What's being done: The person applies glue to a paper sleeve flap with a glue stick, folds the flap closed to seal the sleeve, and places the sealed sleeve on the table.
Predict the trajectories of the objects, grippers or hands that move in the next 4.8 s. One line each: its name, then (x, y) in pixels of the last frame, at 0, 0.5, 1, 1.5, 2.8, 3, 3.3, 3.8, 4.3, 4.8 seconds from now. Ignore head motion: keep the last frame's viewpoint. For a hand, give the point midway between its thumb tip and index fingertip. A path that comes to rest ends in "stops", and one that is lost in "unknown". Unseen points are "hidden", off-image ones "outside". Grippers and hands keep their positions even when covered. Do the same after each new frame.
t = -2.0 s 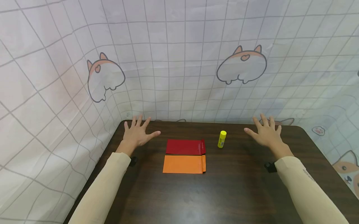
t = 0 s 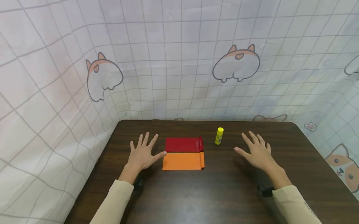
yellow glue stick: (219, 138) (219, 138) (219, 138) (219, 138) (219, 137) (219, 137) (218, 138) (218, 138) (218, 137) (208, 137)
yellow glue stick cap: (220, 131) (220, 131) (220, 131) (220, 131) (220, 130) (220, 131) (220, 131) (221, 131) (220, 129) (208, 127)
left hand: (162, 142) (166, 151) (172, 149) (175, 148) (178, 150) (178, 150) (178, 150) (178, 150) (178, 149) (178, 141)
right hand: (236, 139) (229, 144) (223, 143) (220, 138) (216, 138) (216, 138) (216, 138) (216, 138) (215, 137) (206, 137)

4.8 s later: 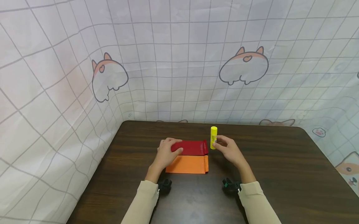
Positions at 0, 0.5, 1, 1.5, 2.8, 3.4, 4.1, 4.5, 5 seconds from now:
yellow glue stick: (213, 140) (205, 144) (200, 147) stops
yellow glue stick cap: (214, 130) (199, 135) (192, 143) (191, 146) stops
left hand: (182, 144) (188, 140) (191, 141) (193, 145) (190, 145) stops
right hand: (211, 140) (203, 143) (200, 147) stops

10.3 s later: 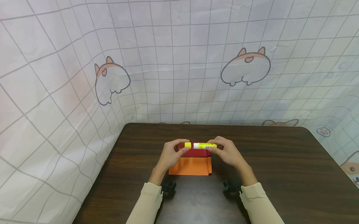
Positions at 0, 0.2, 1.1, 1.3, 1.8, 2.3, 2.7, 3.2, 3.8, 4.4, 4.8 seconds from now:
yellow glue stick: (205, 146) (206, 146) (206, 145) (207, 145) (208, 145) (208, 145) (209, 144) (211, 144) (213, 144) stops
yellow glue stick cap: (188, 145) (187, 145) (184, 143) (183, 143) (181, 142) (177, 141) (173, 141) (168, 142) (165, 146) (163, 151) (162, 152)
left hand: (189, 144) (188, 144) (185, 142) (184, 142) (182, 141) (179, 140) (175, 139) (170, 140) (168, 144) (166, 149) (165, 151)
right hand: (206, 145) (206, 145) (207, 145) (207, 145) (208, 145) (209, 144) (210, 144) (211, 144) (213, 144) stops

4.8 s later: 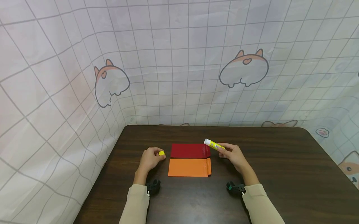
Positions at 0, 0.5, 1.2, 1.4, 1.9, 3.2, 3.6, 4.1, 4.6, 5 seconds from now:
yellow glue stick: (215, 146) (215, 146) (215, 145) (214, 145) (211, 143) (198, 146) (198, 146) stops
left hand: (165, 153) (164, 153) (163, 150) (166, 144) (180, 143) (194, 143) stops
right hand: (215, 145) (215, 145) (216, 144) (215, 144) (212, 143) (200, 146) stops

